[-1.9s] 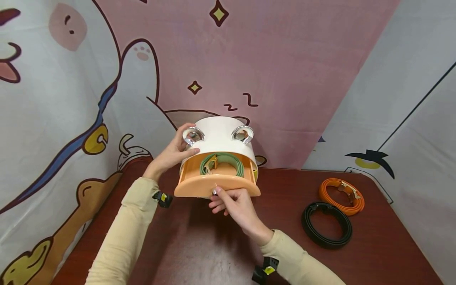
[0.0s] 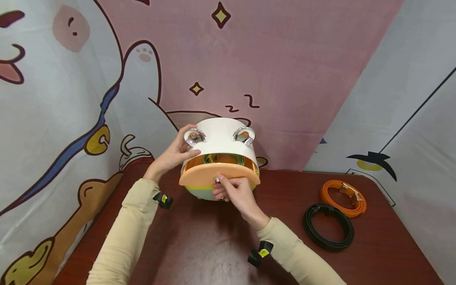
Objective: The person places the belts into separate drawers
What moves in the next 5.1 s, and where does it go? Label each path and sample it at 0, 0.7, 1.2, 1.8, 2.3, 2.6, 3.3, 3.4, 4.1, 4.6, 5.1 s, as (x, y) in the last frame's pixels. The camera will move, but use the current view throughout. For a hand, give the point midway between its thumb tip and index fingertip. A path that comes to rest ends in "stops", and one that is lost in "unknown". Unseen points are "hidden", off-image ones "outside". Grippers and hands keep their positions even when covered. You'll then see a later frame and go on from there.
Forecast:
peach-orange drawer: (219, 174) (219, 170) (220, 166) stops
right hand: (220, 181) (220, 176) (221, 171) (221, 169) (221, 169) (222, 169) (230, 177) (230, 178) (227, 186) (222, 186) (221, 185)

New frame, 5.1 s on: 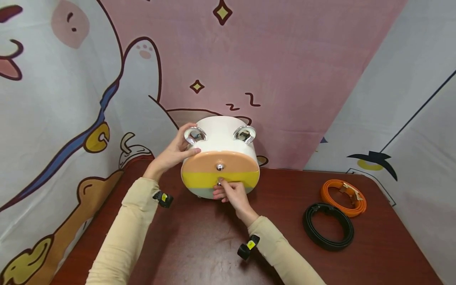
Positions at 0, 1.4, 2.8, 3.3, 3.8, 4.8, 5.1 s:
yellow drawer: (219, 180) (221, 187) (220, 195) (220, 198) (220, 201) (220, 204) (220, 205)
right hand: (221, 183) (223, 194) (222, 208) (221, 212) (221, 217) (221, 225) (219, 227)

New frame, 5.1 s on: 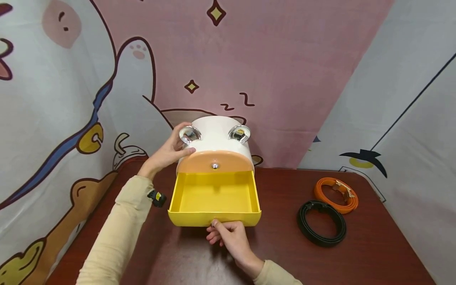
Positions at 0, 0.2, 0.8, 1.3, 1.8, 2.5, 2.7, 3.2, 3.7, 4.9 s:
right hand: (215, 226) (214, 226) (218, 234) (235, 240) (255, 235) (288, 217) (298, 214) (324, 207) (340, 209) (340, 213)

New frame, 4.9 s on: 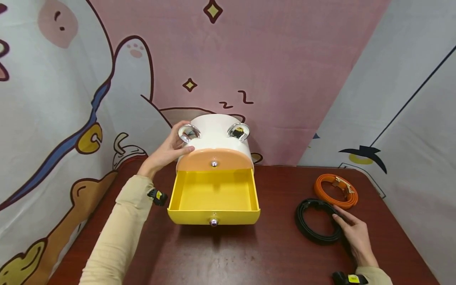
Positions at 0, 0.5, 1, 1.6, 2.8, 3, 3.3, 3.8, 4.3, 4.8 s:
coiled black belt: (319, 221) (310, 220) (300, 217) (295, 215) (291, 201) (289, 199) (288, 192) (275, 187) (262, 186) (253, 186)
right hand: (340, 209) (329, 208) (320, 205) (316, 202) (313, 183) (310, 179) (307, 173) (295, 166) (282, 164) (269, 162)

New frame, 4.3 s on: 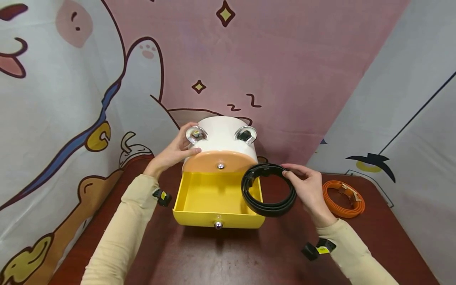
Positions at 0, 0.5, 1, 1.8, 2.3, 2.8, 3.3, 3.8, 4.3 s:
coiled black belt: (269, 190) (260, 190) (250, 191) (247, 191) (236, 191) (223, 192) (214, 193) stops
right hand: (289, 168) (276, 165) (266, 168) (269, 198) (256, 193) (242, 192) (231, 194) (230, 192) (232, 200)

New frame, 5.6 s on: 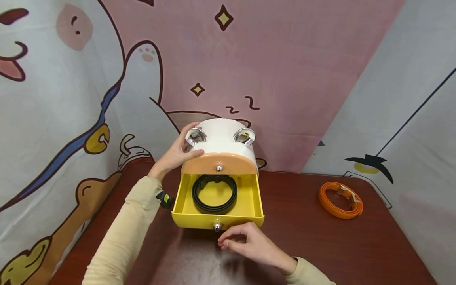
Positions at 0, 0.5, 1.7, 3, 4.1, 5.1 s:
yellow drawer: (218, 213) (218, 213) (219, 211) (219, 204) (219, 199) (219, 192)
coiled black belt: (214, 194) (214, 194) (215, 191) (215, 185) (215, 182) (216, 180)
right hand: (226, 244) (222, 239) (221, 228) (220, 216) (221, 208) (222, 200)

